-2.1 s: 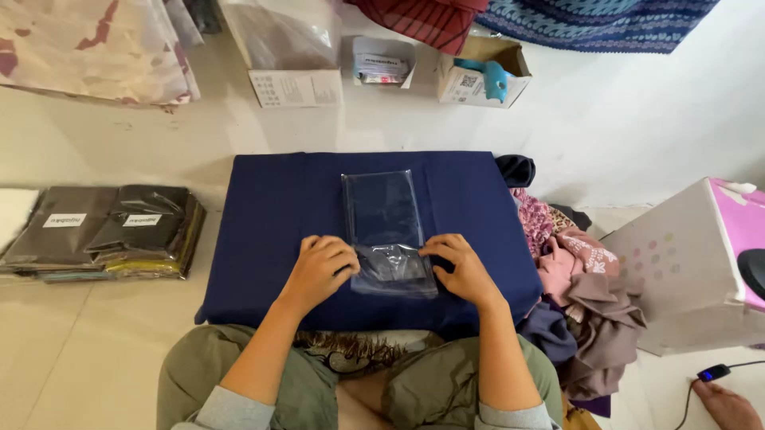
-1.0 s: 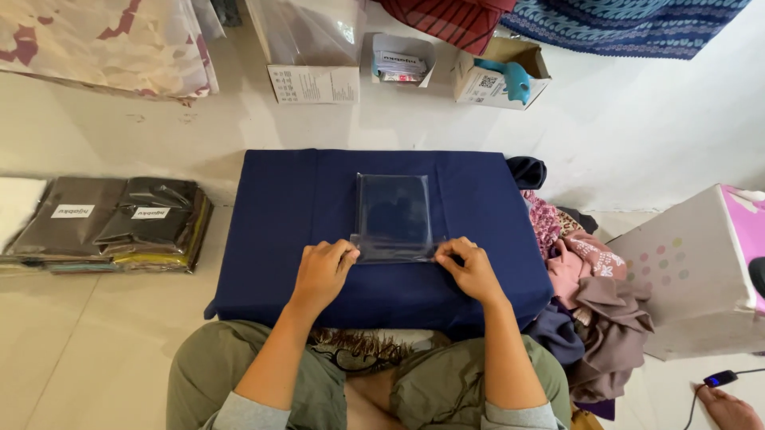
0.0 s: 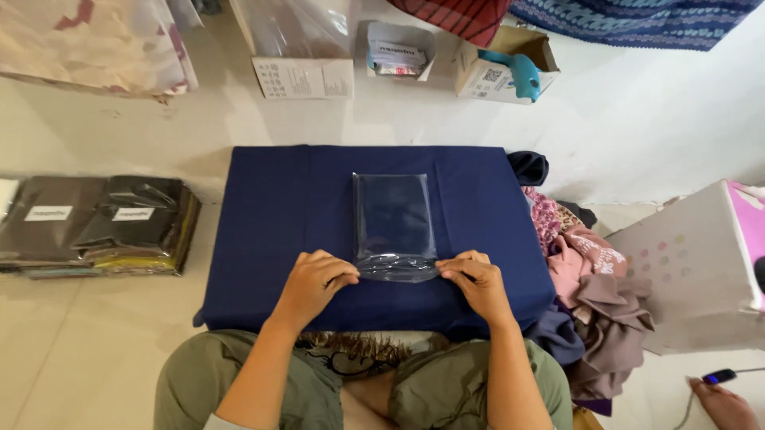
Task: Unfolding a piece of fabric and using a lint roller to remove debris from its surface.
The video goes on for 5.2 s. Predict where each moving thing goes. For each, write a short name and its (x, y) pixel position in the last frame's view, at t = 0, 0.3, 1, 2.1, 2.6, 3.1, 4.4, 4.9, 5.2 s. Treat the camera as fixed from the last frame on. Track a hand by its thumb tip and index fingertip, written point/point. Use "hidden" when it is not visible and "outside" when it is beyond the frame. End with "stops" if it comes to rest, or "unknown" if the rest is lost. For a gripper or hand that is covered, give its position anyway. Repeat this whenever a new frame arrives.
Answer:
left hand: (359, 279)/(353, 278) (358, 272)/(346, 284) (358, 241)/(349, 248) (398, 198)/(390, 171) (395, 199)/(379, 179) (396, 200)/(381, 181) (395, 203)/(381, 182) (396, 205)/(385, 181) (384, 198)/(368, 167)
right hand: (442, 271)/(440, 271) (441, 281)/(438, 279) (439, 243)/(441, 249) (386, 212)/(388, 181) (387, 214)/(384, 181) (392, 216)/(386, 181) (392, 218)/(386, 184) (394, 222)/(387, 189) (386, 217)/(386, 184)

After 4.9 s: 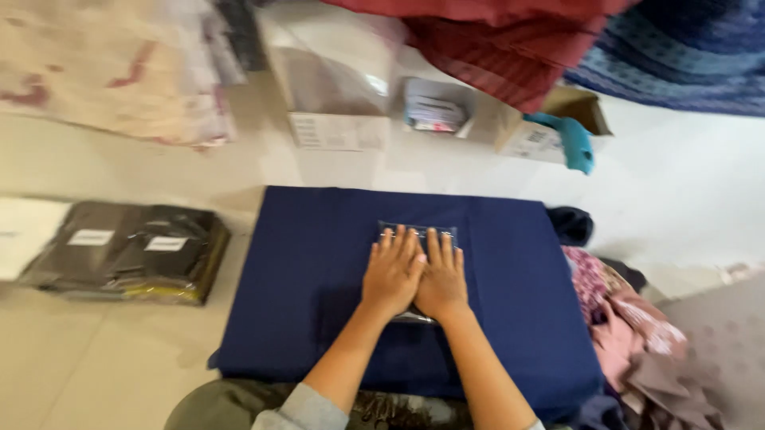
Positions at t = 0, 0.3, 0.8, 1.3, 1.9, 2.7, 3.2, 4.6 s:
navy scarf in clear plastic bag: (416, 270) (418, 272) (415, 280) (410, 273) (423, 312) (408, 309) (407, 307) (402, 323)
left hand: (422, 258)/(413, 231) (411, 252)/(396, 218) (404, 329)/(405, 301) (400, 312)/(398, 296) (389, 305)/(386, 274) (406, 295)/(401, 262) (405, 295)/(400, 264) (394, 288)/(381, 275)
right hand: (419, 275)/(414, 239) (411, 268)/(413, 233) (445, 250)/(447, 226) (433, 320)/(434, 291) (465, 312)/(461, 299) (409, 296)/(423, 263) (405, 297)/(417, 265) (440, 282)/(464, 250)

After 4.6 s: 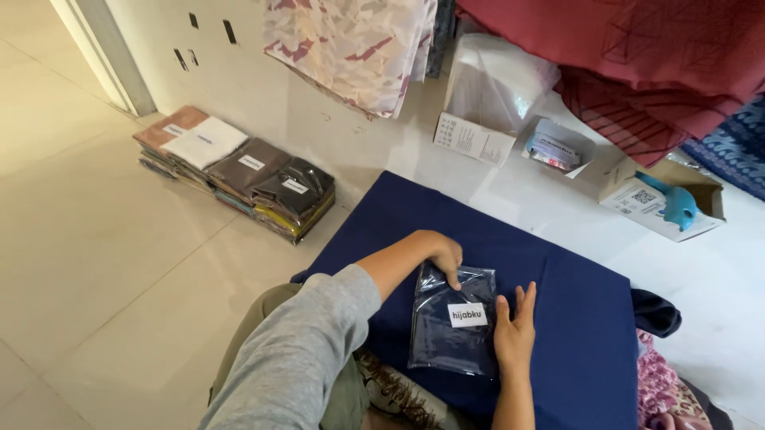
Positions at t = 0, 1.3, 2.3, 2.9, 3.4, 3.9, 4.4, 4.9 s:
navy scarf in clear plastic bag: (454, 320) (294, 188) (295, 181) (299, 188) stops
mauve-brown fabric: outside outside outside outside outside outside (695, 378) (569, 344)
left hand: (457, 290)/(448, 278) (283, 191)/(277, 205) (269, 194)/(252, 197) (363, 212)/(355, 196) (359, 214)/(356, 203) (354, 213)/(356, 198) (378, 239)/(382, 226) (382, 245)/(389, 238)
right hand: (502, 300)/(534, 284) (490, 317)/(503, 299) (480, 305)/(492, 286) (589, 341)/(602, 327) outside/(638, 422) outside (559, 351)/(566, 338) (448, 396)/(448, 370)

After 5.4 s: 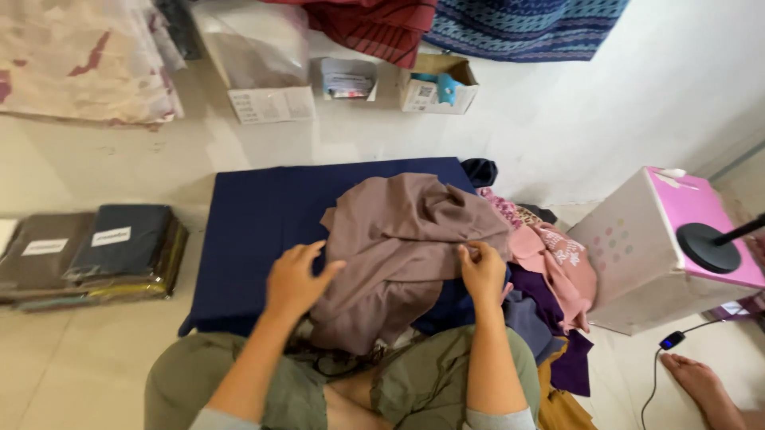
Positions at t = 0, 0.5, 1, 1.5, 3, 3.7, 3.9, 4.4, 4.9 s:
mauve-brown fabric: (400, 251) (410, 285) (419, 283) (354, 280) (291, 291) (364, 293) (350, 257) (354, 257) (345, 258)
left hand: (337, 263)/(323, 245) (360, 282)/(366, 282) (382, 225)/(379, 219) (213, 192)/(224, 191) (23, 202)/(5, 166) (124, 192)/(134, 202) (185, 154)/(186, 156) (229, 192)/(219, 189) (202, 243)/(192, 240)
right hand: (461, 247)/(468, 245) (460, 250)/(462, 247) (477, 249)/(492, 244) (482, 238)/(486, 233) (448, 209)/(455, 203) (598, 206)/(602, 215) (517, 177)/(514, 168) (459, 186)/(471, 177) (532, 230)/(539, 222)

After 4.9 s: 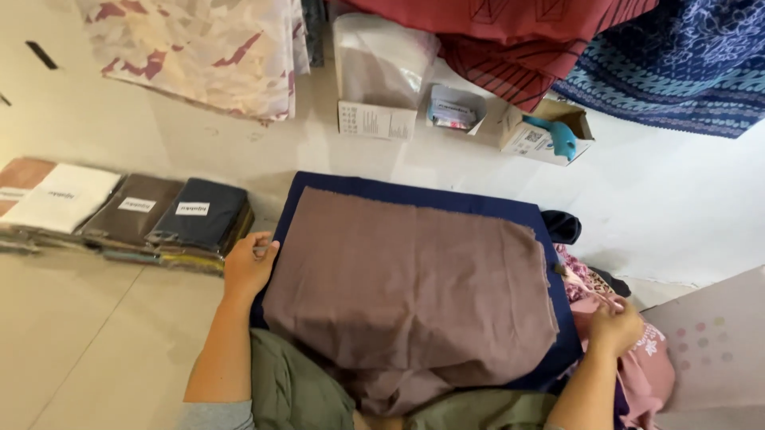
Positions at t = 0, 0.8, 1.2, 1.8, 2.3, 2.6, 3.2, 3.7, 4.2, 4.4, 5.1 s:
teal lint roller: (558, 136) (549, 118) (570, 132) (321, 202) (373, 309) (372, 218) (419, 324) (414, 202) (478, 312) (463, 233) (521, 323)
left hand: (276, 243)/(267, 238) (296, 254)/(297, 245) (291, 250)/(296, 239) (285, 232)/(286, 216) (322, 243)/(317, 213) (333, 257)/(324, 234) stops
right hand: (606, 305)/(616, 299) (544, 120)/(576, 109) (590, 180)/(598, 164) (326, 228)/(332, 206) (386, 357)/(393, 322) (374, 246)/(381, 228) (420, 380)/(429, 344) (416, 226)/(423, 208) (484, 361)/(497, 333) (463, 260)/(474, 244) (529, 372)/(535, 339)

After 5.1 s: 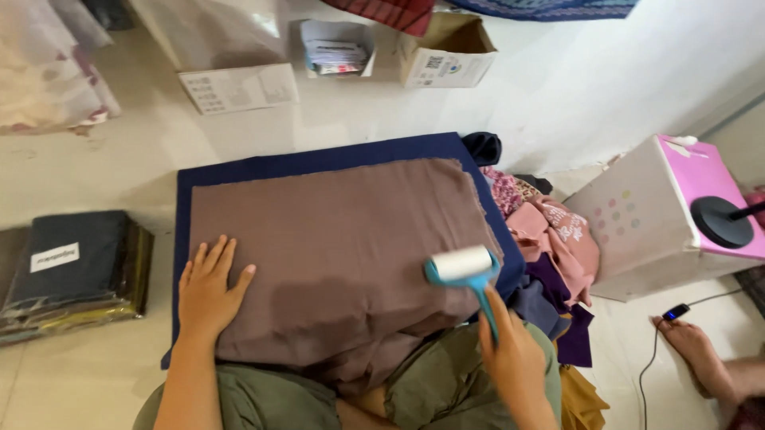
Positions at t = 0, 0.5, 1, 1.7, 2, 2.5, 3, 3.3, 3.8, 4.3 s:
mauve-brown fabric: (344, 265) (344, 265) (344, 265) (344, 265) (344, 265) (344, 265) (344, 265) (345, 278) (335, 270) (338, 283)
teal lint roller: (467, 275) (432, 171) (495, 321) (451, 157) (496, 251) (531, 81) (457, 74) stops
left hand: (252, 271)/(233, 245) (250, 270)/(231, 246) (251, 271)/(232, 244) (250, 271)/(232, 244) (249, 270)/(230, 243) (236, 268)/(229, 246) (221, 269)/(220, 252) (194, 290)/(186, 281) (187, 308)/(179, 317) (200, 350)/(170, 339)
right hand: (486, 316)/(484, 285) (435, 193)/(441, 176) (511, 355)/(508, 323) (460, 180)/(465, 159) (510, 286)/(514, 259) (549, 133)/(552, 106) (496, 192)/(490, 175) (504, 265)/(502, 266) (464, 260)/(466, 259) (458, 253)/(466, 249)

